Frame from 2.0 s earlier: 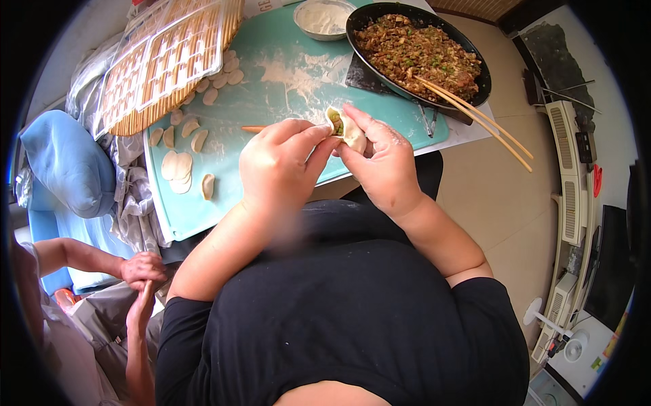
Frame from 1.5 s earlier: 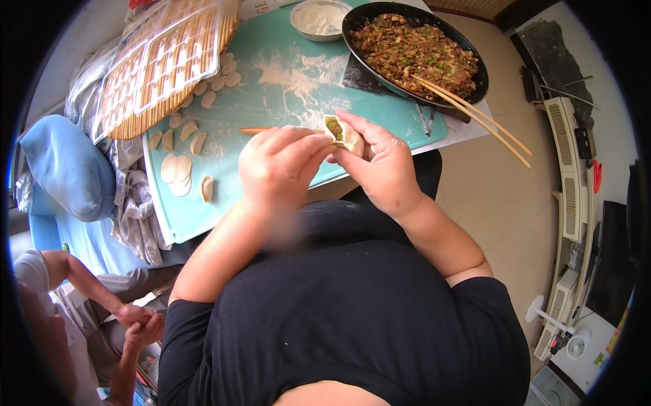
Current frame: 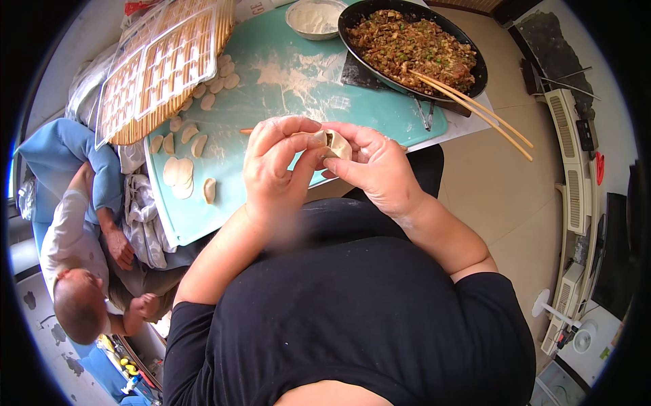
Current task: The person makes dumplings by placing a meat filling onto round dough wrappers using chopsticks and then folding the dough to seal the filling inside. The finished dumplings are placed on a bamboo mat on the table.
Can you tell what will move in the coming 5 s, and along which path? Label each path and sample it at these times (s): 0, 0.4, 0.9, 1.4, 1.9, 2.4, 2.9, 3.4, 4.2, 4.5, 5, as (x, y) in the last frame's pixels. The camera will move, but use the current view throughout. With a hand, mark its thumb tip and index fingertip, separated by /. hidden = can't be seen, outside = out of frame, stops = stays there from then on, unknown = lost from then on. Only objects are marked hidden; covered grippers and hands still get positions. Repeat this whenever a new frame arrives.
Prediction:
crescent dumpling: (337, 145) (340, 148) (339, 151) (345, 157) (342, 157) (344, 162) (334, 152) (331, 161) (280, 169) (218, 162) (160, 155)
left hand: (318, 150)/(318, 137) (323, 156)/(328, 133) (322, 153)/(326, 144) (327, 161)/(334, 146) (327, 165)/(333, 145) (329, 168)/(335, 150) (319, 151)/(325, 120) (322, 159)/(326, 120) (306, 172)/(297, 141) (232, 163)/(222, 149) (169, 156)/(160, 151)
right hand: (329, 159)/(319, 127) (335, 162)/(322, 130) (332, 164)/(316, 134) (337, 169)/(318, 142) (337, 165)/(314, 144) (335, 170)/(312, 152) (337, 162)/(313, 131) (341, 147)/(308, 136) (307, 160)/(320, 165) (296, 155)/(312, 161) (310, 170)/(316, 167)

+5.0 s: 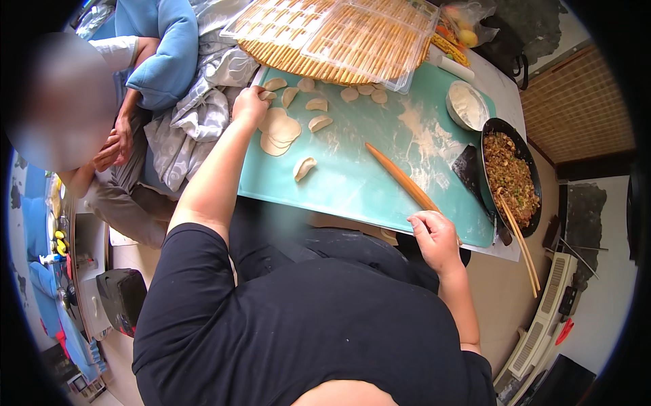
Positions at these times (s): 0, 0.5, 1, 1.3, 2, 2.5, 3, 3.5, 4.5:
round dough wrapper: hidden hidden (279, 126) (309, 116) (438, 172) (450, 171) (453, 185) (464, 174) (463, 186)
pair of long wooden chopsticks: (523, 244) (523, 244) (523, 244) (523, 244) (535, 233) (542, 219) (532, 206) (530, 208) (544, 217)
left hand: (269, 102)/(263, 90) (279, 120)/(269, 117) (277, 122)/(271, 118) (297, 108)/(303, 105) (434, 161)/(448, 162) (450, 166)/(457, 160) (452, 166)/(461, 174) (464, 156)/(473, 164) (464, 171)/(472, 176)
right hand: (413, 221)/(414, 221) (426, 224)/(425, 223) (483, 246)/(474, 249) (516, 265)/(521, 260) (533, 215)/(530, 210) (545, 204)/(535, 198) (530, 188)/(519, 187) (536, 201)/(526, 197) (548, 206)/(538, 202)

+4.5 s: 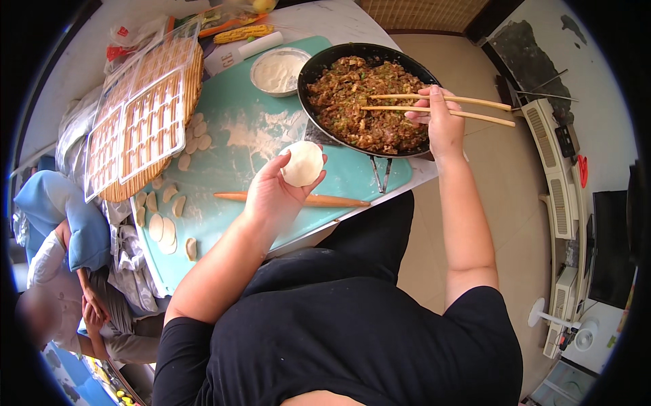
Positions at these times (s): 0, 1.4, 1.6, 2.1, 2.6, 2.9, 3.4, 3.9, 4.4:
round dough wrapper: (302, 163) (330, 135) (335, 142) (336, 156) (334, 173) (337, 187) (330, 188) (321, 188) (319, 192)
pair of long wooden chopsticks: (439, 105) (460, 151) (469, 145) (447, 151) (426, 146) (424, 148) (419, 148) (407, 149) (417, 154)
left hand: (287, 151)/(309, 143) (303, 116)/(336, 111) (307, 121)/(343, 119) (305, 129)/(348, 132) (301, 140)/(349, 150) (303, 147)/(355, 166) (294, 151)/(347, 165) (285, 153)/(337, 162) (284, 157)/(334, 170)
right hand: (436, 88)/(421, 93) (475, 140)/(457, 134) (502, 135)/(479, 129) (490, 140)/(464, 137) (470, 119)/(449, 126) (467, 111)/(447, 123) (462, 115)/(442, 125) (451, 116)/(431, 126) (459, 110)/(437, 126)

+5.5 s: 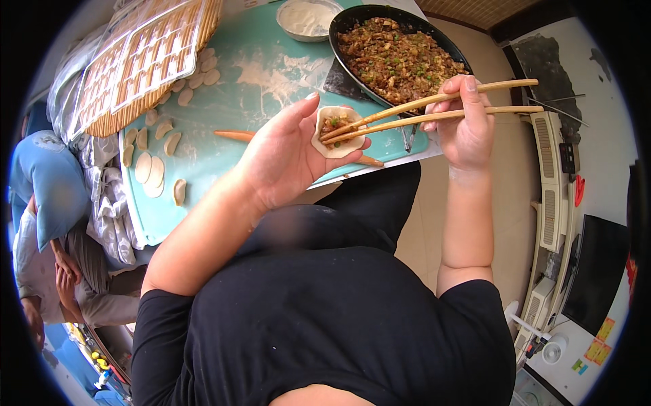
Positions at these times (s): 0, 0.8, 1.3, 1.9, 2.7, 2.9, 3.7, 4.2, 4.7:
round dough wrapper: (338, 131) (332, 132) (312, 136) (303, 149) (275, 172) (275, 175) (271, 192) (267, 191) (262, 189)
pair of long wooden chopsticks: (431, 109) (420, 102) (473, 131) (466, 144) stops
left hand: (312, 90)/(357, 113) (304, 93)/(347, 110) (286, 104)/(324, 114) (271, 122)/(326, 127) (272, 157)/(292, 148) (266, 169)/(286, 146) (292, 204)/(280, 142) (289, 201)/(281, 152) (284, 197)/(275, 160)
right hand: (478, 79)/(454, 90) (467, 79)/(446, 85) (472, 110)/(460, 110) (323, 188)/(318, 175) (295, 192)/(288, 191) (290, 187)/(292, 184) (293, 191)/(288, 175) (294, 192)/(290, 191) (287, 193)/(284, 182)

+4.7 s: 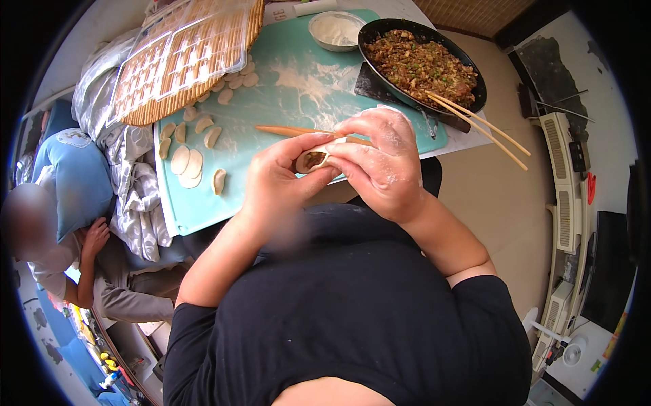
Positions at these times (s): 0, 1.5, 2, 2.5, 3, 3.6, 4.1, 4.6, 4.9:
round dough wrapper: (316, 158) (314, 146) (314, 147) (312, 145) (312, 148) (315, 153) (316, 158) (320, 163) (322, 157)
left hand: (334, 169)/(325, 138) (325, 166)/(314, 127) (323, 167)/(315, 128) (326, 155)/(312, 124) (323, 158)/(307, 126) (333, 161)/(320, 132) (329, 171)/(317, 139) (332, 176)/(324, 143) (336, 172)/(326, 136)
right hand: (340, 160)/(341, 146) (339, 156)/(347, 147) (347, 149)/(346, 139) (335, 153)/(341, 144) (328, 157)/(334, 129) (338, 151)/(340, 144) (330, 165)/(326, 138) (339, 162)/(339, 153) (342, 151)/(340, 137)

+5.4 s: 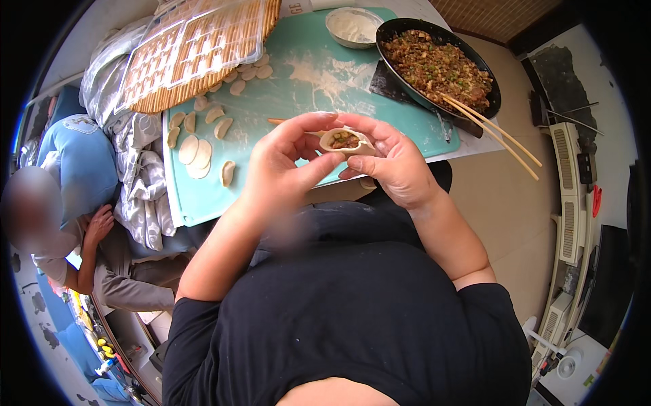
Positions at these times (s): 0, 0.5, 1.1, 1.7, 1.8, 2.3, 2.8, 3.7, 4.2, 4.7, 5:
round dough wrapper: (346, 142) (343, 139) (352, 132) (349, 138) (348, 140) (351, 142) (351, 148) (351, 154) stops
left hand: (340, 155)/(332, 123) (334, 134)/(325, 139) (332, 142)/(331, 133) (324, 142)/(326, 125) (323, 140)/(327, 125) (337, 156)/(333, 135) (331, 151)/(333, 144) (332, 155)/(337, 146) (337, 158)/(342, 141) (334, 156)/(337, 143) (337, 156)/(343, 145)
right hand: (350, 157)/(338, 119) (341, 152)/(338, 120) (342, 144)/(346, 112) (344, 149)/(346, 117) (343, 153)/(342, 123) (343, 152)/(340, 130) (337, 157)/(333, 134) (335, 162)/(333, 140) stops

